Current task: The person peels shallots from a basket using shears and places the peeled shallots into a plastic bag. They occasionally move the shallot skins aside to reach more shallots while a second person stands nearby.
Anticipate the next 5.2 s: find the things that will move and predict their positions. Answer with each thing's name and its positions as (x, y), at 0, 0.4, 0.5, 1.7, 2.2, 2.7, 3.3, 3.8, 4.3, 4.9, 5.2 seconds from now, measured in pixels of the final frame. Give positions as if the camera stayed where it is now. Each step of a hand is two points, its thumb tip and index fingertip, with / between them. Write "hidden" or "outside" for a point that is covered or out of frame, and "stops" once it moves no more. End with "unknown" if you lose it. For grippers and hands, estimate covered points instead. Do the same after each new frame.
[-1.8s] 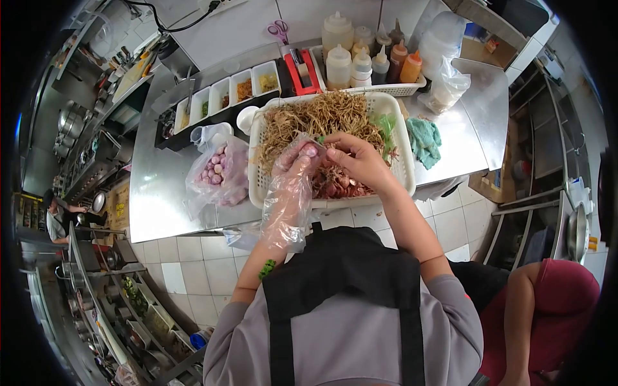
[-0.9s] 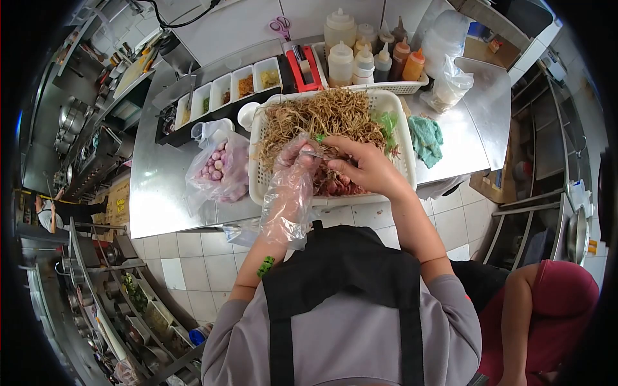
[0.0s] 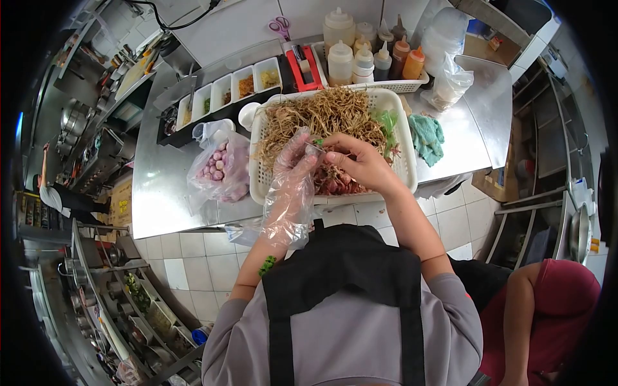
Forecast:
small kitchen knife: (326, 152) (334, 143) (333, 143) (337, 138) (320, 150) (317, 151) (326, 154) (329, 149) (326, 144) (322, 152) (330, 147)
left hand: (315, 157)/(307, 137) (315, 152)/(310, 133) (311, 151)/(308, 133) (308, 147)/(305, 131) (294, 149)/(299, 135) (296, 148)/(296, 137) (306, 154)/(305, 138) (297, 150)/(304, 144) (295, 146)/(300, 135) (298, 148)/(302, 137) (303, 149)/(303, 137)
right hand: (328, 158)/(323, 148) (334, 150)/(331, 140) (334, 149)/(330, 139) (342, 146)/(335, 134) (321, 160)/(314, 140) (320, 160)/(312, 143) (331, 155)/(322, 141) (337, 154)/(322, 147) (329, 158)/(321, 140) (328, 160)/(320, 145) (336, 154)/(329, 141)

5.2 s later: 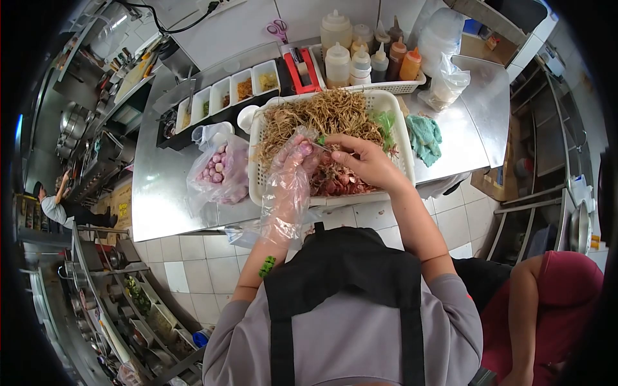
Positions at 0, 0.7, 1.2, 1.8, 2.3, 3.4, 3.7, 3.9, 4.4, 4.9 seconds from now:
small kitchen knife: (328, 149) (328, 147) (337, 141) (332, 144) (326, 150) (328, 141) (329, 142) (329, 140) (321, 147) (318, 140)
left hand: (301, 150)/(301, 139) (303, 150)/(302, 137) (305, 151)/(302, 133) (312, 150)/(305, 133) (315, 156)/(311, 140) (298, 151)/(301, 136) (299, 148)/(303, 135) stops
right hand: (334, 155)/(326, 143) (332, 156)/(324, 142) (340, 151)/(336, 137) (336, 154)/(331, 140) (335, 158)/(326, 144) (331, 148)/(325, 135) (335, 143)/(329, 144) (332, 146)/(332, 147) (326, 151)/(327, 152) (318, 146)/(326, 149)

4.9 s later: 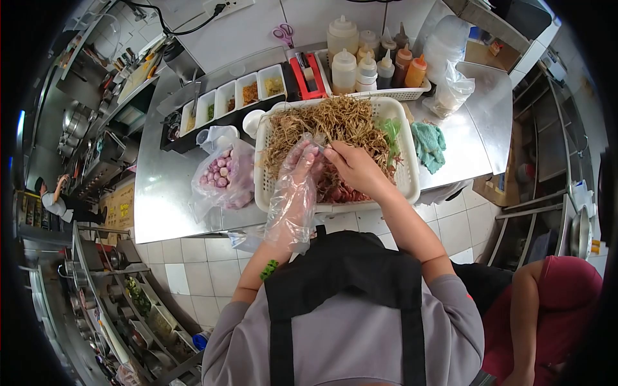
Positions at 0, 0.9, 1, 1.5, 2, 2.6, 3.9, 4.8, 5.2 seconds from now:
small kitchen knife: (325, 148) (375, 150) (372, 151) (383, 155) (387, 158) (360, 158) hidden (329, 148) (323, 143)
small purple shallot: (312, 152) (221, 173) hidden hidden hidden hidden hidden hidden hidden
reddish shallot with dry stalk: hidden hidden hidden hidden hidden (332, 181) (359, 164) (297, 124) (297, 132)
left hand: (309, 155)/(307, 144) (205, 152)/(199, 147) (213, 164)/(208, 163) (211, 162)/(206, 156) (344, 196)/(331, 190) (348, 200)/(334, 192) (371, 160)/(363, 158) (296, 113)/(297, 113) (303, 122)/(294, 121)
right hand: (326, 154)/(333, 157) (379, 160)/(378, 144) (383, 158)/(379, 144) (396, 163)/(393, 154) (397, 165)/(394, 158) (375, 174)/(367, 151) (342, 185)/(338, 169) (351, 165)/(342, 153) (347, 157)/(334, 145)

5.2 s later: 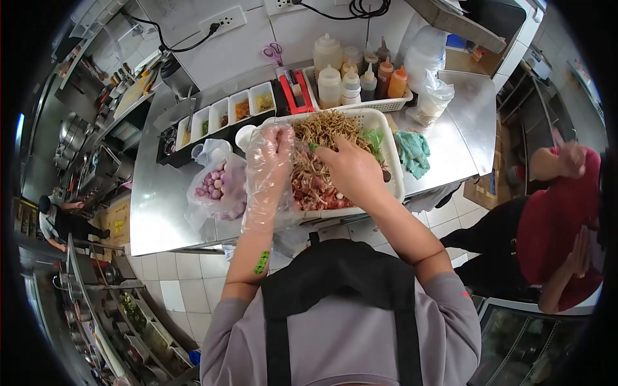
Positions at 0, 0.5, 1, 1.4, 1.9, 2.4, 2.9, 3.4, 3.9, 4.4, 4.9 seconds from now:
small kitchen knife: (309, 151) (310, 153) (345, 145) (314, 157) (338, 130) (335, 143) (345, 139) (346, 145) (324, 164) (324, 159) (336, 153)
reddish shallot with dry stalk: (285, 141) (289, 141) (295, 142) (284, 145) (303, 142) (328, 156) (332, 156) (320, 156) (313, 159) (311, 161) (323, 157)
left hand: (290, 132)/(282, 131) (295, 137)/(289, 137) (293, 134)/(296, 134) (292, 140)/(283, 138) (302, 141)/(307, 133) (323, 156)/(327, 145) (330, 155)/(336, 147) (321, 152)/(321, 147) (312, 160)/(310, 148) (312, 156)/(308, 150) (320, 153)/(318, 150)
right hand: (332, 162)/(319, 152) (332, 166)/(319, 156) (351, 154)/(349, 145) (332, 168)/(325, 159) (345, 142)/(346, 138) (330, 157)/(334, 144) (338, 149)/(339, 145) (347, 154)/(349, 145) (327, 172)/(325, 152) (326, 167)/(325, 148) (336, 160)/(337, 160)

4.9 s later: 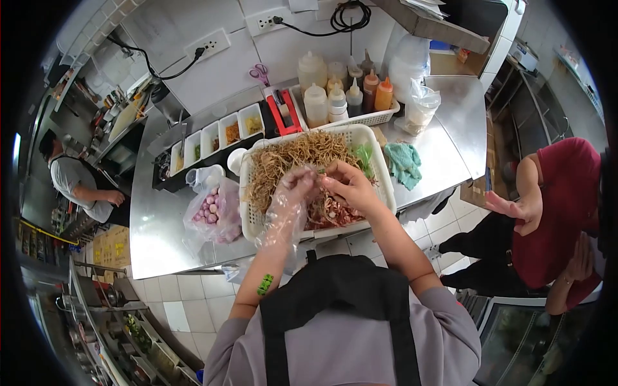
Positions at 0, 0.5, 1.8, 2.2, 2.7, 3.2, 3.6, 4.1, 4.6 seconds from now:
small kitchen knife: (323, 175) (321, 175) (315, 181) (316, 184) (312, 177) (315, 180) (312, 180) (322, 177) (323, 176)
right hand: (323, 182)/(325, 181) (320, 183)/(318, 165) (321, 191)/(319, 175) (321, 194)/(319, 175) (318, 191)/(314, 175) (321, 192)/(317, 172) (318, 190)/(317, 172) (330, 185)/(329, 185) (325, 181)/(325, 181)

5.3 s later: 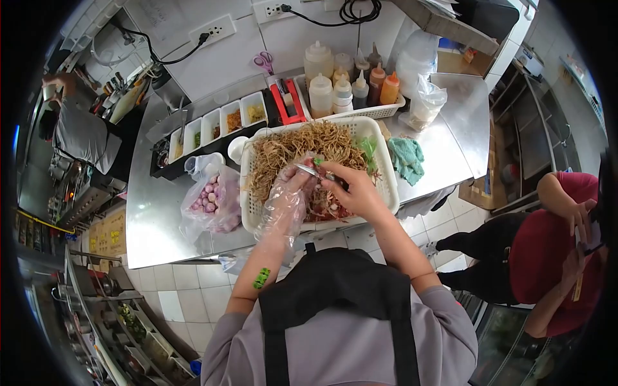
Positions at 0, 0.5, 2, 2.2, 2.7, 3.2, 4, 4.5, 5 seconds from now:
small kitchen knife: (318, 174) (324, 163) (328, 167) (332, 160) (316, 175) (322, 167) (324, 176) (329, 171) (327, 166)
right hand: (324, 184)/(323, 165) (327, 170)/(327, 158) (333, 176)/(326, 167) (334, 170)/(333, 156) (321, 184)/(319, 166) (329, 173)/(322, 165) (331, 186)/(327, 167) (336, 176)/(324, 170) (330, 170)/(325, 159)

